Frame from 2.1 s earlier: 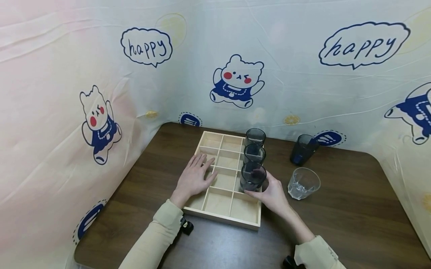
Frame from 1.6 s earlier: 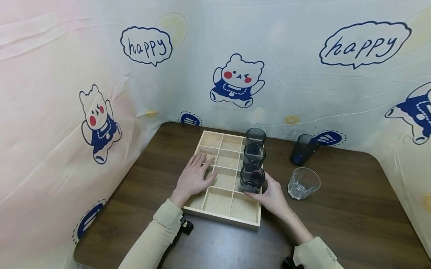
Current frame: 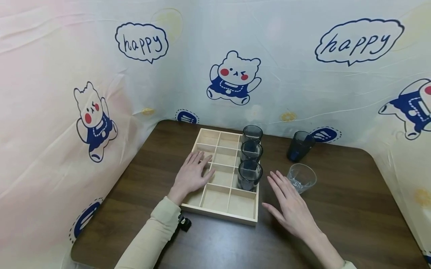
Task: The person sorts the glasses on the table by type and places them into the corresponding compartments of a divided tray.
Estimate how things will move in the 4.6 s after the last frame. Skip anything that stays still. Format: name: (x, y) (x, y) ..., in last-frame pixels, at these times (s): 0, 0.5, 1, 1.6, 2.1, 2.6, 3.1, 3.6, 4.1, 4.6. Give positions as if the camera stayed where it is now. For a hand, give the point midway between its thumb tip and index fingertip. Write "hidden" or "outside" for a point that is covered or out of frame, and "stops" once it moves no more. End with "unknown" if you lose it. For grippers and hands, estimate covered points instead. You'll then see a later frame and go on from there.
right hand: (260, 190) (278, 182) (286, 174) (307, 155) (308, 150) (303, 147) (296, 145) (294, 146) stops

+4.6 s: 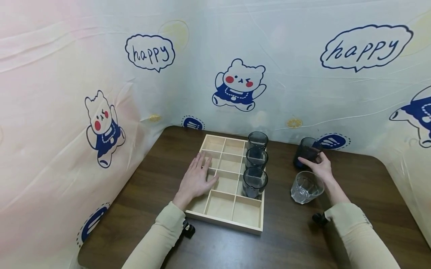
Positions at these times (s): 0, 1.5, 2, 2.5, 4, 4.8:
dark gray glass: (307, 153) (309, 145) (304, 151) (299, 161) (270, 198) (256, 204)
right hand: (298, 152) (302, 145) (297, 152) (292, 163) (260, 201) (245, 208)

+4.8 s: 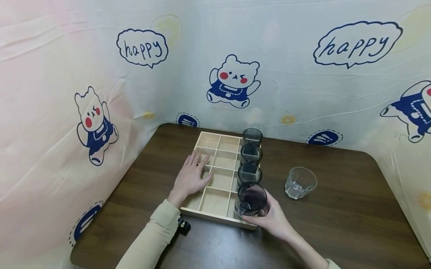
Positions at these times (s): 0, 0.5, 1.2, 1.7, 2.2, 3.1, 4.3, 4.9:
right hand: (239, 204) (236, 206) (236, 208) (237, 207) (238, 207) (256, 212) (295, 181) (297, 180)

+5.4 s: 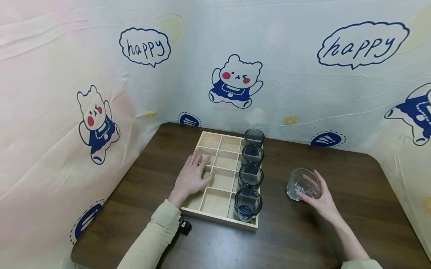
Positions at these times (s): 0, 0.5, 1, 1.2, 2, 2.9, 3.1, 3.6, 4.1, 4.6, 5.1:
clear faceted glass: (302, 185) (302, 184) (301, 180) (301, 176) (295, 165) (289, 158) (287, 155) (281, 147) (276, 137) (259, 126) (249, 126)
right hand: (302, 182) (296, 182) (295, 177) (296, 173) (291, 162) (285, 151) (284, 147) (279, 138) (272, 127) (256, 121) (243, 123)

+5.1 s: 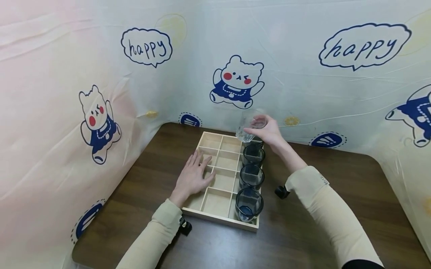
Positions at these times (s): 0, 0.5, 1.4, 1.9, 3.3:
clear faceted glass: (250, 126) (243, 127) (233, 132) (230, 138) (231, 140)
right hand: (244, 123) (238, 121) (227, 128) (223, 135) (226, 139)

